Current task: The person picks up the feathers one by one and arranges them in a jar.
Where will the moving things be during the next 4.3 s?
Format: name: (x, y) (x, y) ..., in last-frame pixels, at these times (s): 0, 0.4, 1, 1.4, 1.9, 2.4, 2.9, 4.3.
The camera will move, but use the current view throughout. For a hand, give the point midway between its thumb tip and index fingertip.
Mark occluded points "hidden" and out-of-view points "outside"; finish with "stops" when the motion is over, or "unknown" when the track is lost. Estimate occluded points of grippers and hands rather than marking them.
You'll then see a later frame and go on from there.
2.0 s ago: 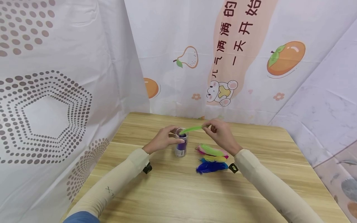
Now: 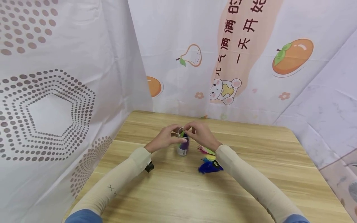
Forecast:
light green feather: (182, 135) (182, 136) (180, 146) stops
right hand: (183, 132) (182, 132) (186, 131) (199, 132) (212, 139) (220, 148) (223, 153) (225, 153)

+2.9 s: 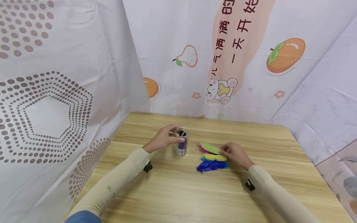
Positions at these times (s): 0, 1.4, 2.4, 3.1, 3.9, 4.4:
light green feather: (211, 148) (213, 147) (211, 144) (211, 139) (209, 134) (207, 130)
right hand: (220, 152) (222, 151) (222, 145) (222, 140) (220, 135) (219, 131)

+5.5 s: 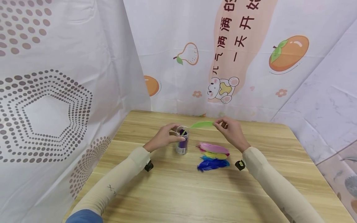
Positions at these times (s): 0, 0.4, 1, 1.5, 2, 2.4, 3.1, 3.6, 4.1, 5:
light green feather: (202, 125) (198, 124) (195, 125) (192, 125) (187, 130) (183, 133) (183, 136) (182, 139) stops
right hand: (214, 125) (210, 124) (206, 124) (201, 124) (193, 128) (185, 132) (186, 132) (188, 132) (201, 133) (222, 147)

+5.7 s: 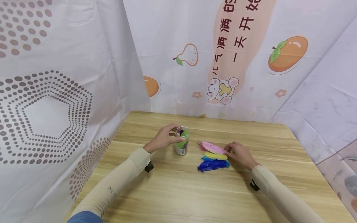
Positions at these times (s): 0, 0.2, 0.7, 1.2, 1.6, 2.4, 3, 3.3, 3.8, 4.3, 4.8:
light pink feather: (213, 147) (212, 148) (211, 148) (212, 148) (213, 146) (214, 144) (214, 141) (214, 138) (214, 133) (213, 131) (212, 128)
right hand: (224, 154) (224, 155) (223, 152) (223, 152) (225, 148) (226, 145) (226, 141) (227, 139) (228, 135) (228, 132) (227, 129)

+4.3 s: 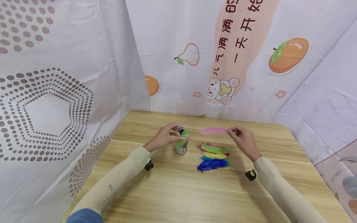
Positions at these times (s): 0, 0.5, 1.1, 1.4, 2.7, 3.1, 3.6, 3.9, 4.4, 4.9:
light pink feather: (214, 131) (212, 127) (209, 125) (207, 124) (194, 127) (190, 129) (185, 132) (182, 132) stops
right hand: (227, 132) (227, 129) (224, 126) (222, 125) (205, 125) (197, 127) (188, 130) (183, 131) stops

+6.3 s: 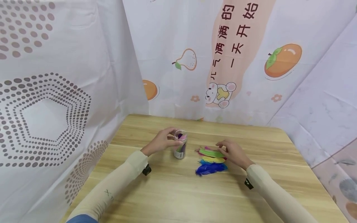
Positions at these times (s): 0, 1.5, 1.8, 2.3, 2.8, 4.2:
right hand: (217, 149) (224, 157) (225, 156) (227, 153) (227, 153) (221, 160)

